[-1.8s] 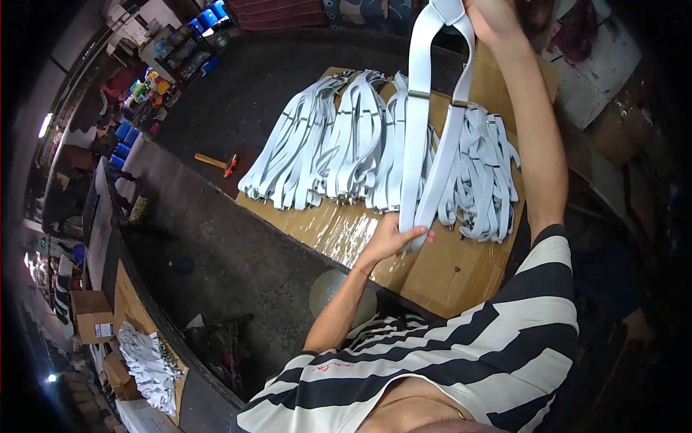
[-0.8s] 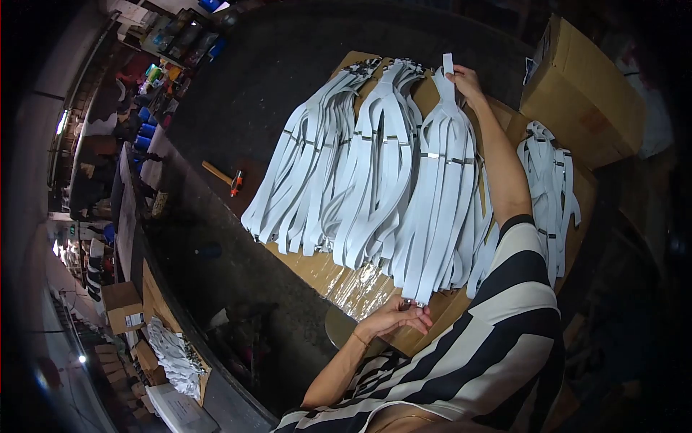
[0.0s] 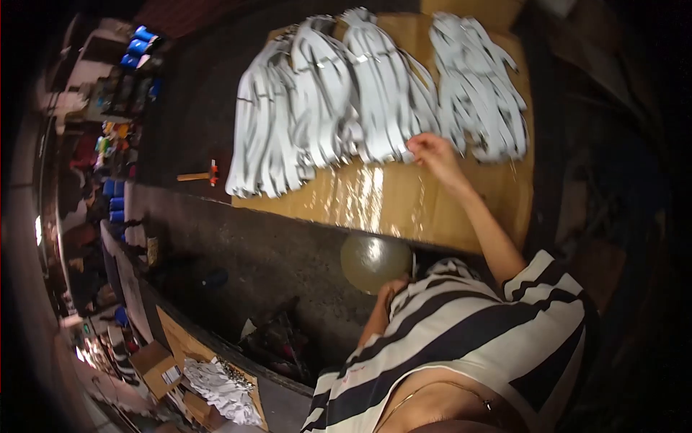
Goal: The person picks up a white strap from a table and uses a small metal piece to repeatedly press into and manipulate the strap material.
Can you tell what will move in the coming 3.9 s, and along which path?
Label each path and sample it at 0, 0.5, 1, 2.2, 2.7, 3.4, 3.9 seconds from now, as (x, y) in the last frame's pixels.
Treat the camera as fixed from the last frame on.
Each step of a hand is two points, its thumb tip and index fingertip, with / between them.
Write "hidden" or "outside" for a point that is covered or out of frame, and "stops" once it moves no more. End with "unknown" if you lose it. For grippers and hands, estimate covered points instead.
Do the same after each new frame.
white suspender strap: hidden hidden (484, 90) (497, 234) (428, 338) (361, 411) outside
small metal piece: (483, 199) (483, 199) (483, 199) (483, 199) hidden hidden outside
left hand: (414, 285)/(412, 280) (418, 290)/(419, 291) (362, 326)/(369, 327) (502, 249)/(495, 215) (426, 354)/(426, 325) (363, 420)/(324, 401) outside
right hand: (410, 145)/(407, 143) (459, 266)/(458, 262) (478, 66)/(479, 67) (524, 259)/(526, 246) (472, 195)/(472, 180) (429, 281)/(426, 271) outside/(349, 431)

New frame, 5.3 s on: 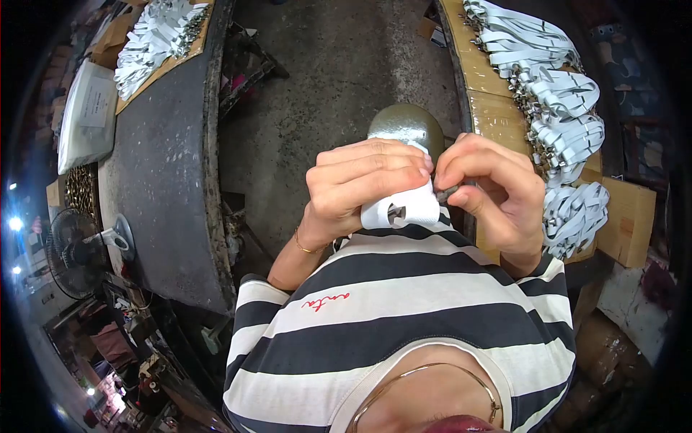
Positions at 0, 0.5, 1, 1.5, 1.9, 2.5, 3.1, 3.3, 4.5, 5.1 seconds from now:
white suspender strap: (404, 206) (443, 180) (371, 183) (354, 184) (353, 189) (358, 179) (368, 188) (363, 188) (357, 198) (361, 209)
small metal piece: (446, 194) (473, 167) (399, 153) (366, 152) (377, 162) (394, 119) (388, 157) (390, 153) (395, 191) (387, 192)
left hand: (424, 199)/(423, 174) (462, 177)/(455, 151) (390, 168)/(375, 148) (371, 168)/(353, 153) (375, 172)/(354, 154) (377, 161)/(364, 146) (387, 174)/(377, 159) (383, 181)/(376, 161) (378, 190)/(379, 188) (377, 200)/(380, 196)
right hand: (445, 192)/(444, 181) (471, 170)/(470, 153) (399, 154)/(390, 150) (364, 161)/(359, 152) (379, 163)/(371, 152) (403, 115)/(401, 98) (381, 166)/(382, 153) (385, 157)/(379, 143) (394, 200)/(391, 182) (384, 195)/(379, 177)

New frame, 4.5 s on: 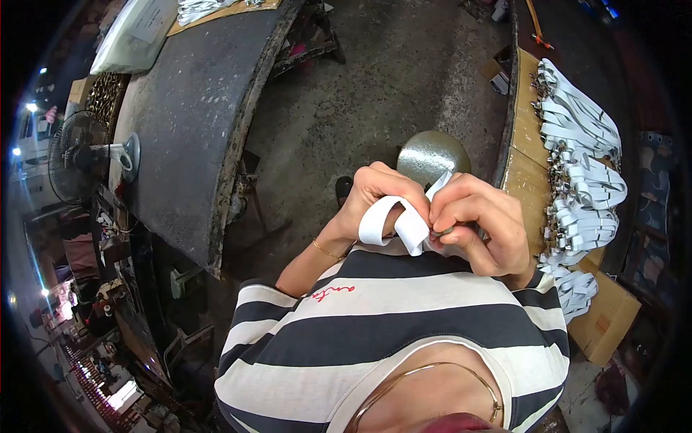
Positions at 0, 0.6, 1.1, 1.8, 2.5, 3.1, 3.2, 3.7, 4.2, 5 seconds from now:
white suspender strap: (400, 222) (400, 233) (400, 238) (401, 236) (399, 240) (398, 244) (398, 245) (405, 238) (407, 220) (405, 229)
small metal piece: (441, 233) (435, 231) (437, 248) (447, 224) (437, 235) (431, 236) (429, 237) (429, 228) (432, 200) (427, 208)
left hand: (420, 222)/(424, 222) (417, 231)/(421, 228) (418, 243)/(423, 236) (419, 247)/(423, 223) (422, 257)/(420, 216) (416, 258)/(414, 218) (416, 256)/(413, 219) (415, 241)/(410, 213) (425, 225)/(412, 192) (420, 221)/(409, 201)
right hand: (436, 240)/(442, 224) (431, 233)/(434, 216) (435, 250)/(439, 232) (444, 236)/(442, 213) (432, 239)/(440, 219) (436, 234)/(427, 224) (435, 234)/(428, 225) (437, 227)/(431, 221) (428, 206)/(423, 199) (427, 215)/(419, 206)

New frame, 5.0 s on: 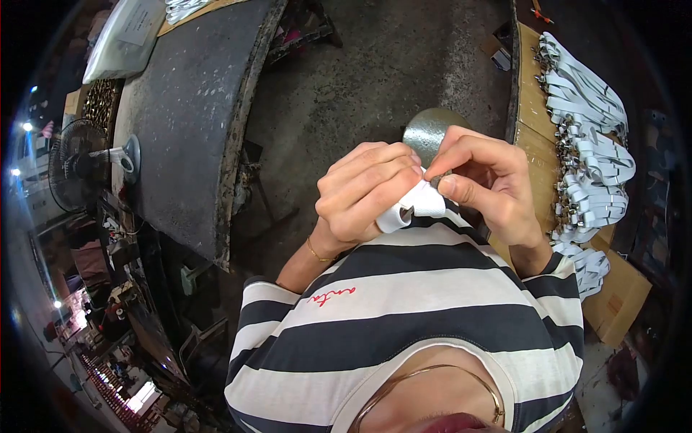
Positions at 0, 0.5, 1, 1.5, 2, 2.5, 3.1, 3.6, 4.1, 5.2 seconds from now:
white suspender strap: (416, 204) (419, 212) (412, 200) (407, 199) (391, 191) (387, 199) (393, 203) (402, 216) (402, 213) (404, 203)
small metal piece: (439, 180) (442, 199) (433, 185) hidden hidden hidden hidden (442, 221) hidden (440, 170)
left hand: (432, 195)/(419, 173) (439, 218)/(426, 182) (427, 194)/(417, 170) (428, 191)/(428, 174) (422, 202)/(420, 187) (408, 216)/(414, 192) (409, 202)/(416, 189) (421, 227)/(428, 211) (426, 218)/(420, 192) (432, 188)/(416, 168)
right hand: (439, 187)/(431, 177) (451, 199)/(445, 190) (441, 188)/(436, 180) (458, 185)/(437, 176) (468, 190)/(443, 182) (434, 212)/(427, 199) (441, 196)/(423, 190) (456, 225)/(452, 214) (438, 199)/(435, 193) (441, 173)/(432, 162)

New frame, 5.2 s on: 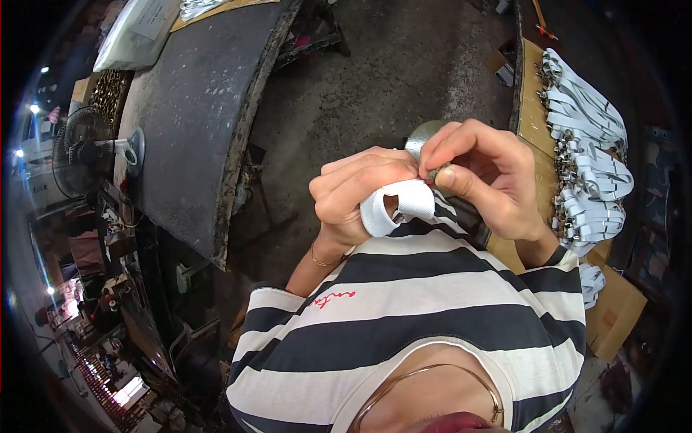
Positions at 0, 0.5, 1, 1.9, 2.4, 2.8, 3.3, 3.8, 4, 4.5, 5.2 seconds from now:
white suspender strap: (402, 202) (407, 214) (393, 219) (394, 226) (400, 197) (385, 189) (380, 186) (394, 164) (419, 192) (394, 169) (349, 167)
small metal piece: (437, 172) hidden hidden hidden (412, 160) (416, 162) (415, 160) (437, 139) (447, 145) (423, 181) (360, 160)
left hand: (429, 189)/(414, 170) (431, 208)/(422, 185) (419, 220)/(416, 207) (421, 233)/(414, 207) (405, 178)/(397, 160) (409, 182)/(395, 161) (405, 173)/(394, 153) (402, 163)/(375, 140) (398, 229)/(412, 140) (377, 167)/(413, 187) (328, 155)/(335, 147)
right hand: (437, 174)/(429, 163) (439, 200)/(444, 193) (432, 207)/(426, 202) (435, 226)/(435, 215) (412, 168)/(407, 159) (418, 160)/(411, 152) (410, 169)/(406, 154) (425, 144)/(424, 133) (445, 152)/(434, 134) (422, 187)/(431, 166) (358, 165)/(354, 151)

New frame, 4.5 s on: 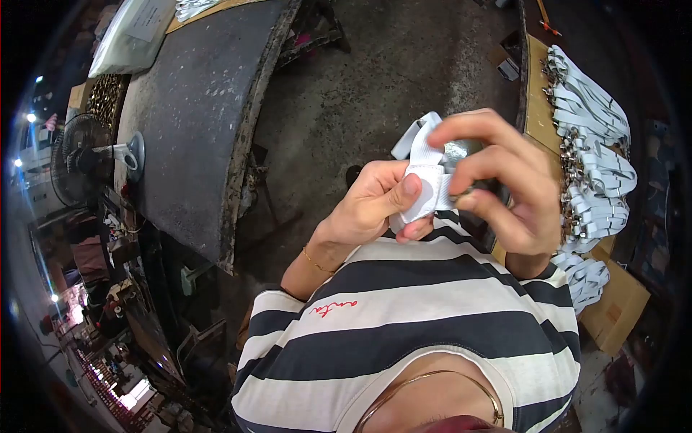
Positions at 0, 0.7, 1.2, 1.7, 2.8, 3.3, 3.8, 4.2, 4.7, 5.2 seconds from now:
white suspender strap: (426, 184) (372, 177) (279, 210) (262, 204) (418, 183) (525, 186) (537, 202) (506, 220) (370, 239) (280, 248)
small metal piece: (458, 198) (389, 172) (265, 203) (261, 205) (442, 192) (553, 171) (560, 199) (537, 219) (396, 246) (269, 250)
left hand: (411, 183)/(441, 199) (349, 164)/(358, 156) (278, 208)/(267, 195) (256, 205)/(254, 194) (405, 180)/(417, 165) (491, 191)/(511, 175) (532, 207)/(550, 212) (488, 211)/(515, 201) (347, 224)/(366, 226) (266, 239)/(272, 232)
right hand: (457, 205)/(465, 183) (386, 177)/(382, 162) (272, 202)/(256, 191) (266, 208)/(253, 195) (442, 195)/(445, 183) (553, 176)/(546, 157) (557, 205)/(562, 189) (533, 219)/(540, 210) (400, 249)/(391, 238) (279, 255)/(271, 246)

